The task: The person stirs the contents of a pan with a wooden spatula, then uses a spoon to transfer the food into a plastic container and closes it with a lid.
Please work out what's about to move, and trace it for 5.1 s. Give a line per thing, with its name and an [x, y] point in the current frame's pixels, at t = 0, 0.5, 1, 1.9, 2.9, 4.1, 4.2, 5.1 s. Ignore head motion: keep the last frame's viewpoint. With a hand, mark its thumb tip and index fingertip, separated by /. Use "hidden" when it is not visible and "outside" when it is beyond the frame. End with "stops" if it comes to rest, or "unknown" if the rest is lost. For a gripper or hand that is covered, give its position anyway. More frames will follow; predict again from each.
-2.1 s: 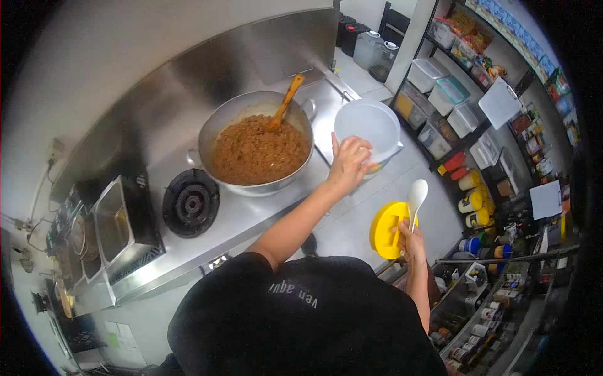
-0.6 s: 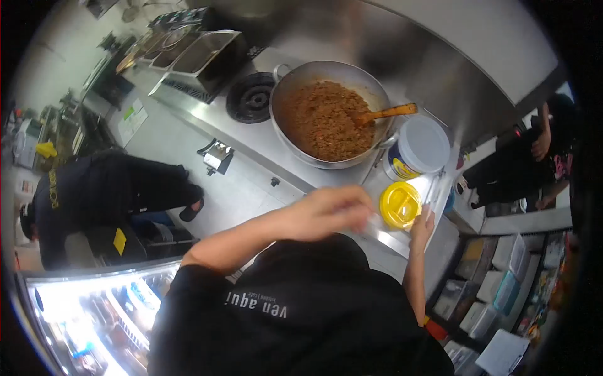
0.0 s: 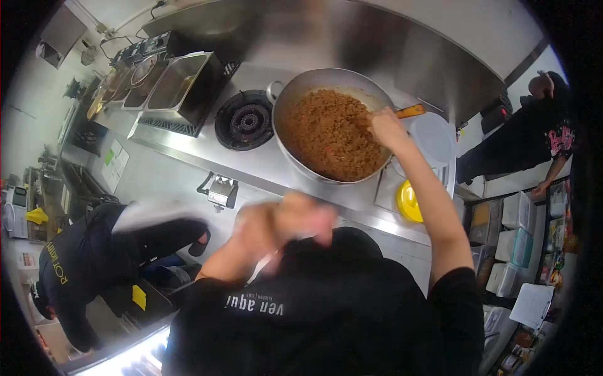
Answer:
white serving spoon: [193, 211] [157, 86] [266, 77] [270, 79] [256, 85] [259, 82] stops
wooden spatula: [396, 116] [388, 108] [374, 106] [354, 129] [337, 110] [386, 134] [389, 128] [390, 138]
left hand: [249, 243]/[277, 257] [169, 95]/[196, 95] [272, 95]/[266, 87] [270, 95]/[265, 90] [263, 100]/[259, 99] [269, 98]/[265, 100] stops
right hand: [373, 122]/[374, 120] [384, 99]/[388, 102] [370, 101]/[376, 102] [352, 124]/[349, 122] [330, 111]/[331, 111] [378, 127]/[382, 131] [385, 126]/[389, 128] [381, 144]/[384, 145]

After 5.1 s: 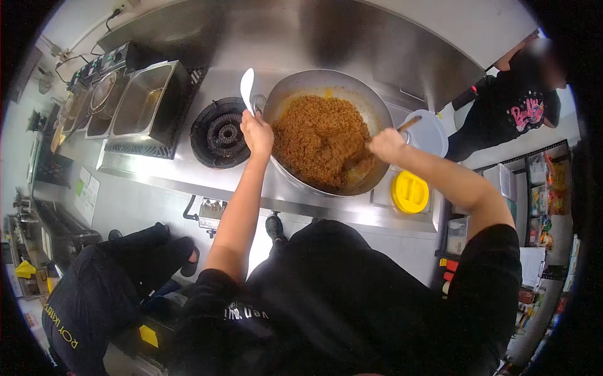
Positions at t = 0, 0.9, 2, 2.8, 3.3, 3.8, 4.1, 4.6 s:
wooden spatula: [384, 139] [395, 133] [361, 123] [347, 168] [334, 127] [346, 102] [354, 113] [347, 115]
right hand: [381, 149]/[383, 149] [400, 133]/[404, 133] [359, 127]/[364, 126] [343, 168]/[344, 167] [333, 127]/[334, 127] [340, 106]/[348, 106] [355, 117]/[358, 114] [340, 120]/[347, 118]

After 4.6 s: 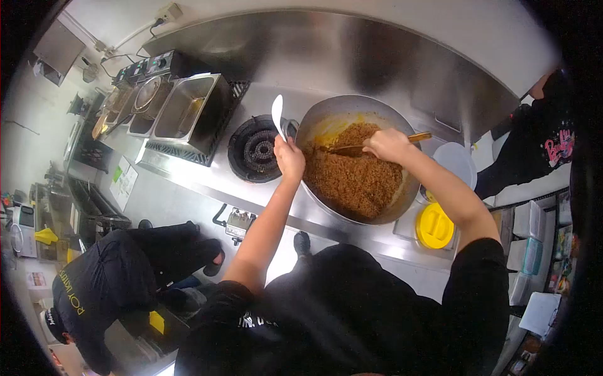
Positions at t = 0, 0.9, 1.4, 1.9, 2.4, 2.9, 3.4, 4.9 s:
wooden spatula: [375, 145] [398, 140] [408, 144] [411, 167] [404, 193] [416, 165] [401, 141] [365, 181]
right hand: [367, 150]/[375, 148] [387, 135]/[390, 136] [402, 139]/[403, 141] [406, 161]/[407, 161] [403, 193]/[407, 193] [412, 167]/[417, 167] [395, 143]/[398, 143] [357, 180]/[361, 180]

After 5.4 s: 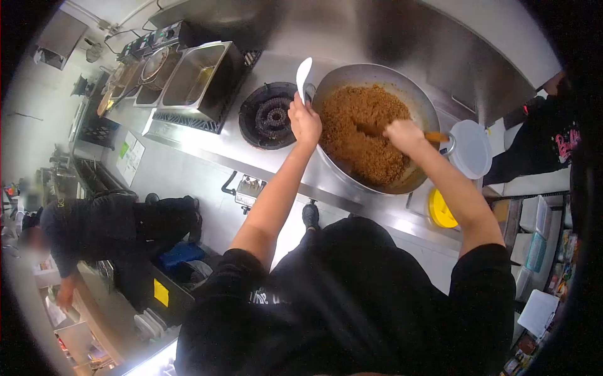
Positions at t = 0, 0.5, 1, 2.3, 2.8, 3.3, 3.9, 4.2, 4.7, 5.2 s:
white serving spoon: [301, 80] [301, 81] [301, 80] [301, 79] [299, 79] [301, 78] [296, 115] [383, 142] [381, 138] [411, 139]
wooden spatula: [399, 133] [371, 108] [387, 77] [397, 134] [409, 138] [428, 169] [427, 153] [395, 148] [378, 145] [391, 137]
left hand: [308, 101]/[298, 90] [307, 101]/[296, 90] [307, 101]/[297, 89] [311, 102]/[300, 90] [310, 100]/[298, 87] [311, 99]/[298, 86] [303, 112]/[329, 124] [386, 147]/[403, 162] [393, 153]/[393, 147] [405, 158]/[402, 145]
right hand: [391, 132]/[395, 135] [366, 111]/[371, 109] [383, 80]/[388, 78] [398, 135]/[397, 137] [407, 140]/[407, 136] [430, 185]/[438, 168] [431, 157]/[422, 151] [400, 140]/[392, 138] [413, 155]/[402, 147] [420, 160]/[408, 154]

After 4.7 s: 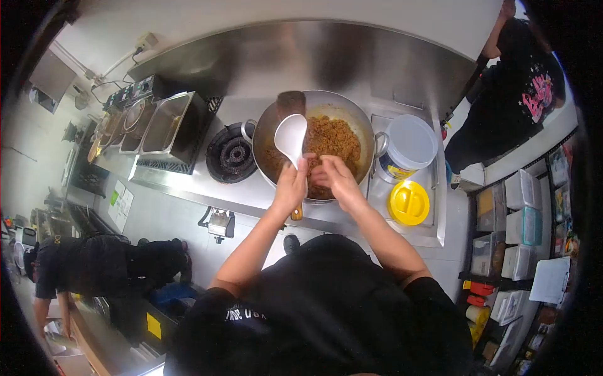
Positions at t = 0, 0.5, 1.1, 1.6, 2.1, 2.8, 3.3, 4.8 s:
white serving spoon: [293, 149] [319, 142] [351, 147] [335, 167] [440, 126] [423, 101] [343, 119] [341, 146]
wooden spatula: [294, 155] [302, 145] [251, 167] [247, 132] [249, 146] [250, 144] [252, 129] [256, 127]
left hand: [303, 158]/[310, 155] [318, 160]/[317, 151] [270, 174]/[239, 163] [255, 153]/[241, 128] [263, 159]/[246, 145] [260, 162]/[248, 142] [257, 156]/[246, 138] [260, 147]/[251, 135]
right hand: [329, 156]/[322, 153] [329, 158]/[324, 157] [372, 143]/[370, 138] [359, 180]/[356, 164] [439, 147]/[445, 135] [428, 120]/[436, 107] [349, 122]/[354, 118] [349, 143]/[351, 147]

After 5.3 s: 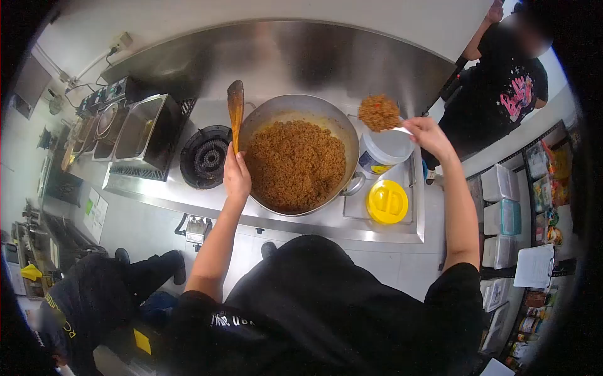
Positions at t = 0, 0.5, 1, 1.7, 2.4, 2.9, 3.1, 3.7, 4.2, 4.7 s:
white serving spoon: [393, 124] [392, 116] [319, 143] [307, 143] [324, 138] [400, 123] [405, 134] [310, 116] [298, 140] [312, 137]
right hand: [404, 123]/[403, 128] [407, 128]/[406, 120] [329, 143]/[332, 145] [313, 140]/[314, 147] [332, 135]/[333, 142] [413, 124]/[409, 126] [418, 144]/[416, 138] [325, 120]/[323, 117] [304, 139]/[303, 142] [324, 134]/[333, 136]

